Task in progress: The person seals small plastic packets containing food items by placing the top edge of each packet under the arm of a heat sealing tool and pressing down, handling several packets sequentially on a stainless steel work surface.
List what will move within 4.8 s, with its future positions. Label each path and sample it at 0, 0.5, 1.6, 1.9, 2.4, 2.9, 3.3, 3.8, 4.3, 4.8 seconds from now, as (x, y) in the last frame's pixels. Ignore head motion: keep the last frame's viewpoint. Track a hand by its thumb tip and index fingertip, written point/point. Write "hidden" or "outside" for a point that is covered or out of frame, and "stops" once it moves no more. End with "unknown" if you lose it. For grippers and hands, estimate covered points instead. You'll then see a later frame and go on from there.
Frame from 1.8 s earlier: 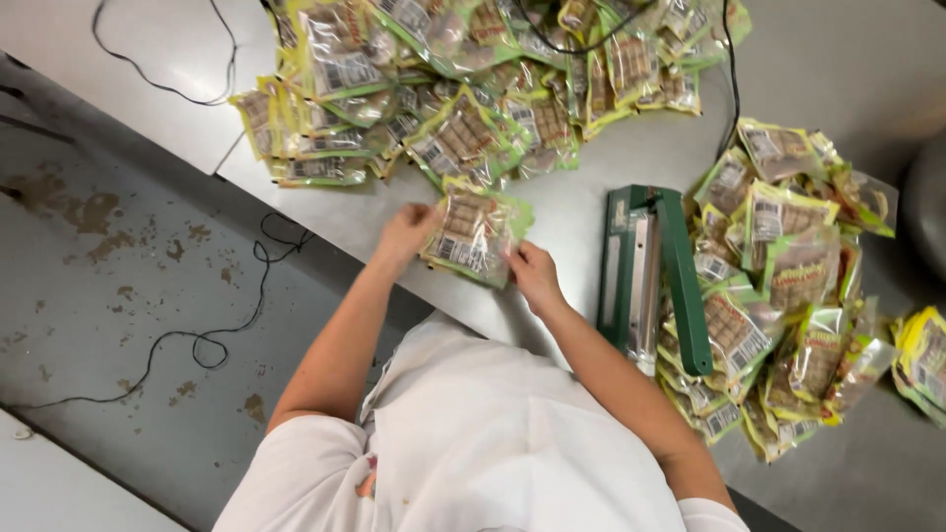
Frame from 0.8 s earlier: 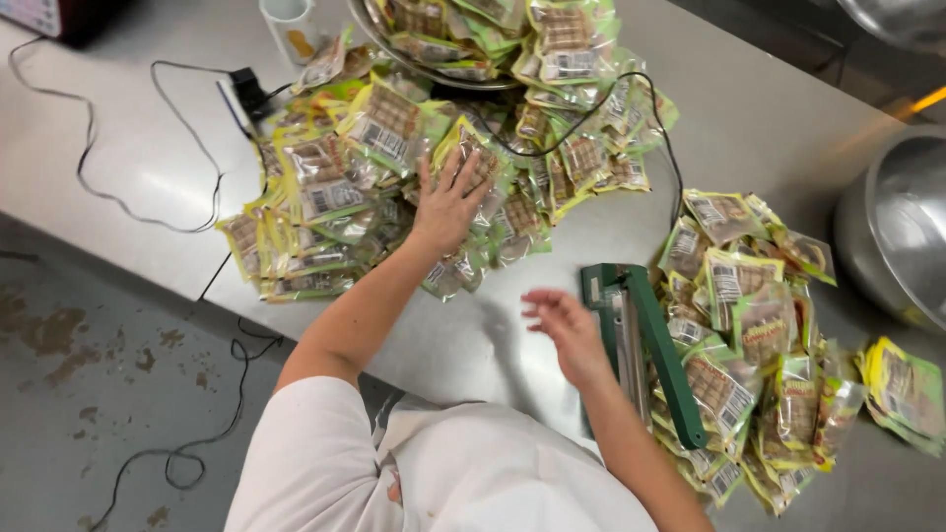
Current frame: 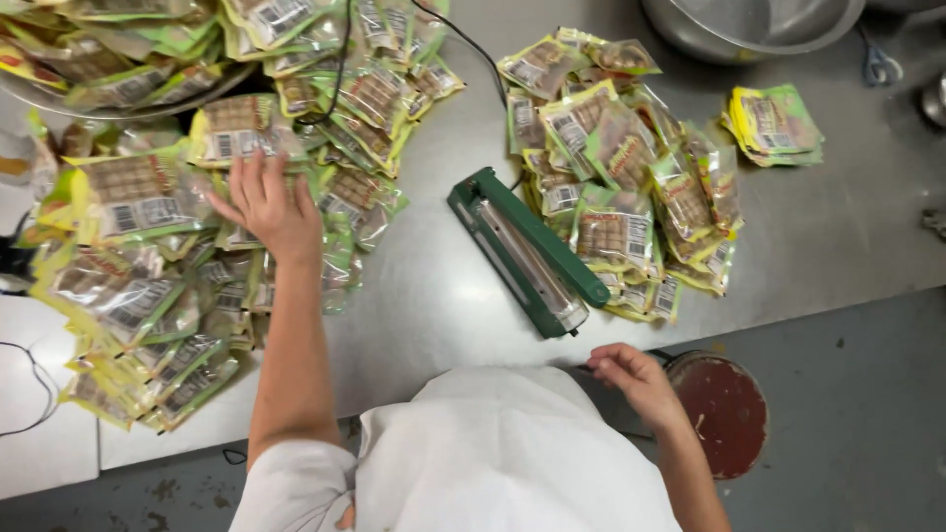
yellow-green sausage packet: (621, 148) (609, 137) (512, 327) (510, 297) (502, 281) (496, 281) (498, 281) (500, 280) (437, 322) (368, 341)
left hand: (304, 175)/(286, 157) (460, 345)/(465, 341) (490, 336)/(493, 325) (506, 312)/(490, 290) (516, 284)/(477, 268) (519, 272)/(469, 266) (512, 282)/(471, 267) (515, 290)/(489, 272) (436, 338)/(417, 327) (474, 342)/(460, 322)
right hand: (602, 359)/(594, 352) (605, 173)/(608, 168) (539, 276)/(529, 276) (551, 266)/(547, 227) (555, 264)/(544, 247) (551, 260)/(539, 237) (548, 259)/(538, 238) (549, 264)/(541, 244) (617, 208)/(615, 191) (631, 223)/(639, 225)

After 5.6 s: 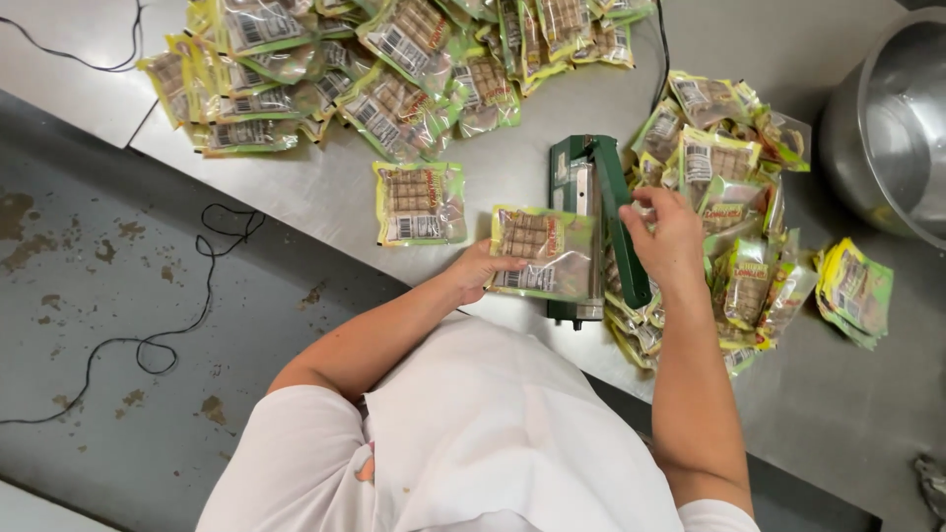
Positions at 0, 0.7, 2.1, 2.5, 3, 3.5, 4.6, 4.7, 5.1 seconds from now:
yellow-green sausage packet: (541, 253) (556, 241) (554, 242) (485, 217) (419, 189) (413, 184) stops
yellow-green sausage packet: (746, 285) (746, 285) (746, 285) (741, 277) (688, 259) (617, 211) (563, 220) stops
left hand: (526, 268)/(522, 249) (567, 254)/(556, 237) (561, 254)/(552, 236) (471, 232)/(456, 205) (451, 214)/(429, 153) (581, 230)/(594, 237) (570, 238)/(564, 220) stops
right hand: (613, 216)/(626, 200) (619, 241)/(618, 222) (633, 246)/(629, 230) (677, 254)/(691, 245) (700, 260)/(705, 265) (679, 227)/(706, 213) (624, 237)/(622, 216) stops

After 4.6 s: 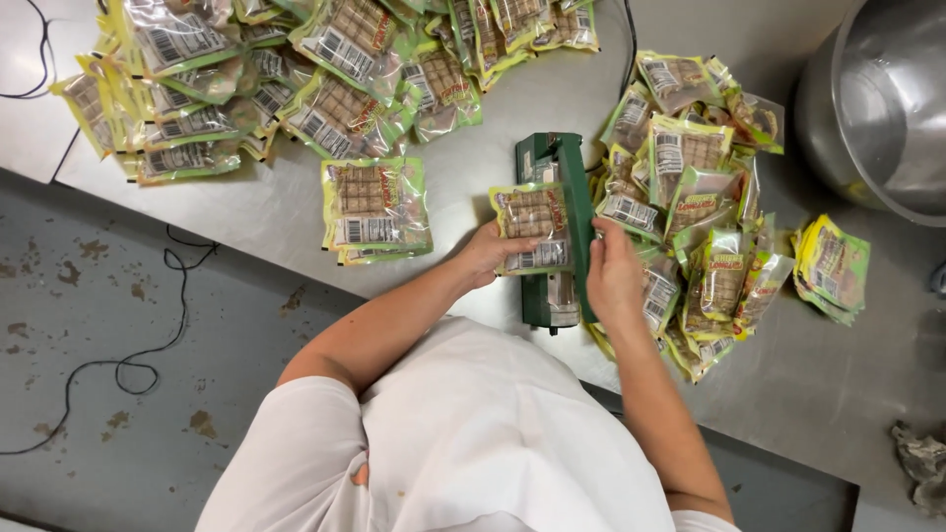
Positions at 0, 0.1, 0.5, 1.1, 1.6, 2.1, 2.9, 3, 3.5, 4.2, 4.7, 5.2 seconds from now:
yellow-green sausage packet: (532, 228) (530, 230) (526, 225) (525, 224) (510, 240) (405, 232) (464, 275) (452, 259) (377, 202) outside outside outside
left hand: (540, 246)/(534, 224) (538, 246)/(532, 225) (534, 249)/(530, 226) (531, 245)/(528, 226) (504, 261)/(492, 231) (399, 246)/(385, 213) (454, 242)/(455, 250) (405, 210)/(411, 214) (371, 222)/(347, 213) outside outside outside
right hand: (593, 246)/(590, 224) (591, 251)/(587, 226) (596, 248)/(589, 225) (597, 248)/(588, 228) (619, 243)/(614, 222) (462, 240)/(462, 233) (481, 258)/(490, 277) (463, 246)/(475, 265) (428, 201)/(437, 205) (479, 193)/(475, 177) (481, 258)/(474, 258) (491, 271)/(484, 271)

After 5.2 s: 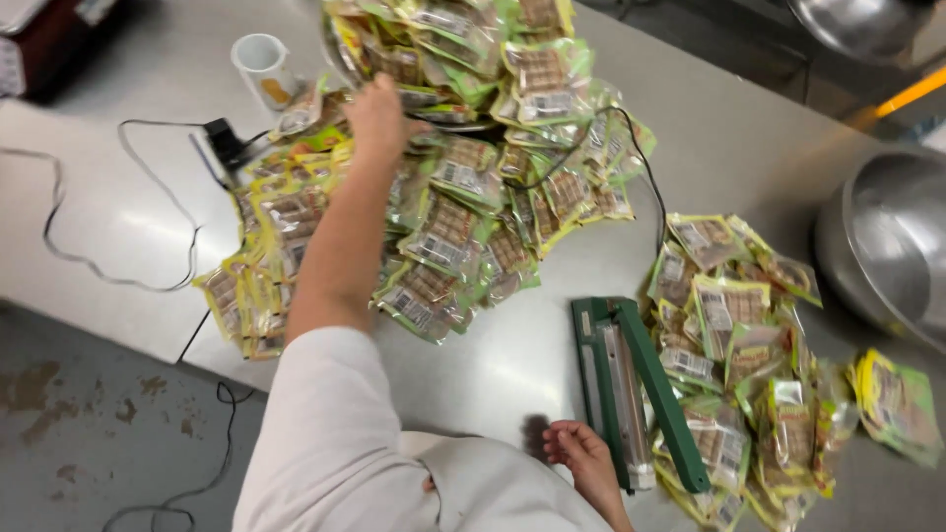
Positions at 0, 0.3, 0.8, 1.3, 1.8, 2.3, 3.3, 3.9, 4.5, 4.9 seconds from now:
yellow-green sausage packet: (387, 136) (362, 138) (372, 168) (372, 168) (372, 168) (372, 168) hidden hidden hidden hidden
yellow-green sausage packet: (785, 432) (785, 432) (785, 432) (791, 411) (781, 410) (761, 389) (590, 419) (595, 409) stops
left hand: (426, 130)/(383, 99) (400, 157)/(387, 138) (469, 283)/(473, 265) (564, 462)/(571, 453) (616, 472)/(606, 428) (572, 478)/(574, 450) (584, 427)/(586, 416) (610, 421)/(603, 401) stops
right hand: (562, 432)/(553, 430) (559, 448)/(552, 438) (750, 446)/(751, 442) (791, 404)/(793, 403) (775, 387)/(780, 390) (757, 385)/(775, 386) (670, 425)/(677, 395) (672, 425)/(665, 403) (671, 420)/(657, 396) (671, 425)/(656, 396)

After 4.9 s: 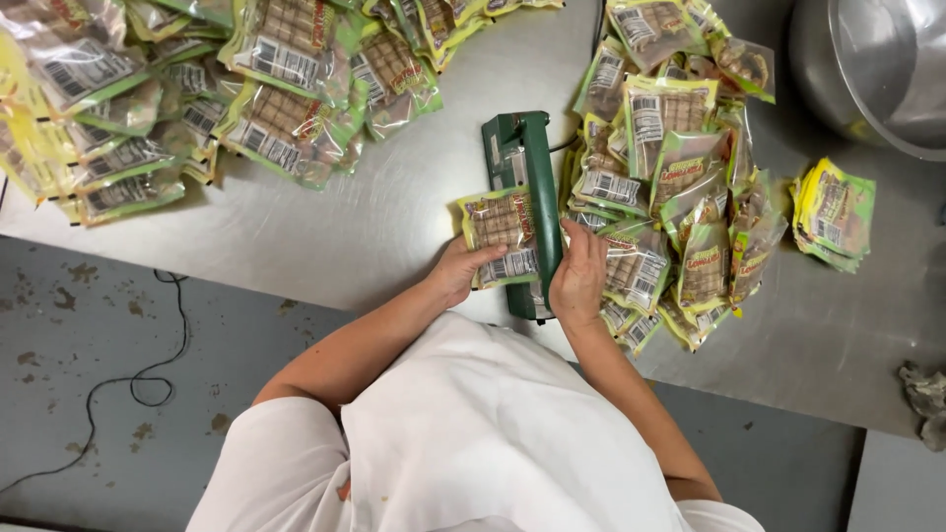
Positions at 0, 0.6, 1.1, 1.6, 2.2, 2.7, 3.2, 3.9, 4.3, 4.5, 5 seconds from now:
yellow-green sausage packet: (500, 238) (451, 242) (353, 225) (356, 229) (356, 229) (356, 229) (356, 229) (356, 229) (356, 229) (356, 229) hidden
yellow-green sausage packet: (705, 266) (701, 263) (636, 264) (581, 279) (483, 258) (509, 238) (504, 242) (498, 239) (500, 234) (497, 245) (360, 219)
left hand: (510, 251)/(505, 234) (446, 263)/(429, 242) (396, 278)/(378, 244) (534, 348)/(548, 259) (466, 291)/(467, 258) (510, 260)/(509, 234) (506, 258)/(505, 235) (514, 253)/(509, 232) (514, 248)/(500, 226) (499, 258)/(483, 236) (368, 236)/(296, 195)
right hand: (576, 250)/(561, 220) (642, 235)/(658, 211) (656, 245)/(670, 243) (658, 259)/(676, 270) (554, 265)/(566, 196) (567, 247)/(559, 223) (564, 245)/(559, 216) (562, 241)/(558, 210) (565, 242)/(561, 212) (583, 236)/(580, 211) (645, 270)/(667, 255)

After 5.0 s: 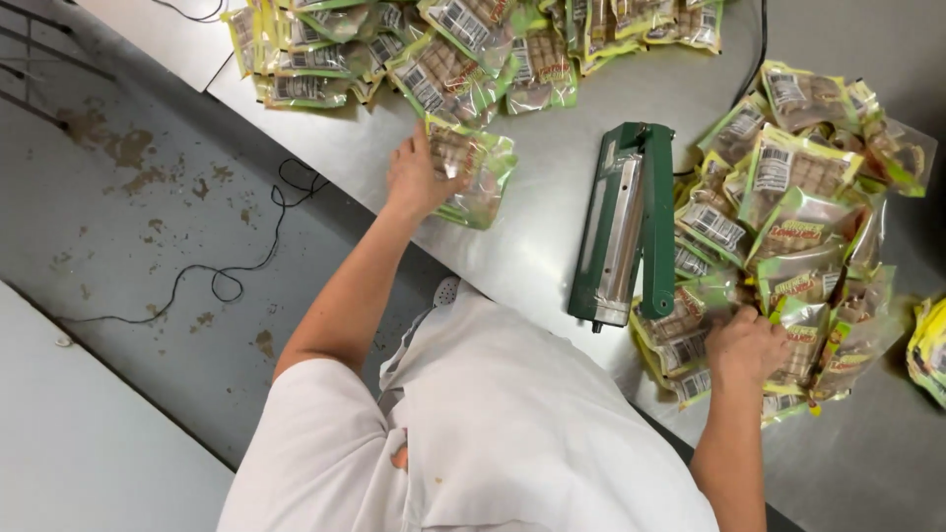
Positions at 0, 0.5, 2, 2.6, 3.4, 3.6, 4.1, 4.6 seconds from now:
yellow-green sausage packet: (791, 343) (718, 342) (590, 223) (588, 220) (544, 225) (462, 174) (441, 155) (441, 155)
yellow-green sausage packet: (800, 281) (800, 281) (800, 281) (800, 281) (791, 279) (793, 270) (773, 264) (574, 258)
left hand: (471, 185)/(428, 130) (486, 212)/(444, 126) (591, 239)/(593, 220) (591, 238)/(593, 221) (537, 239)/(523, 209) (480, 189)/(438, 145) (537, 209)/(534, 181) (555, 259)/(561, 244)
right hand: (719, 324)/(748, 318) (743, 353)/(748, 357) (654, 251)/(662, 224) (652, 249)/(658, 223) (741, 278)/(777, 270) (750, 281)/(772, 282) (812, 285)/(831, 283) (657, 246)/(681, 221)

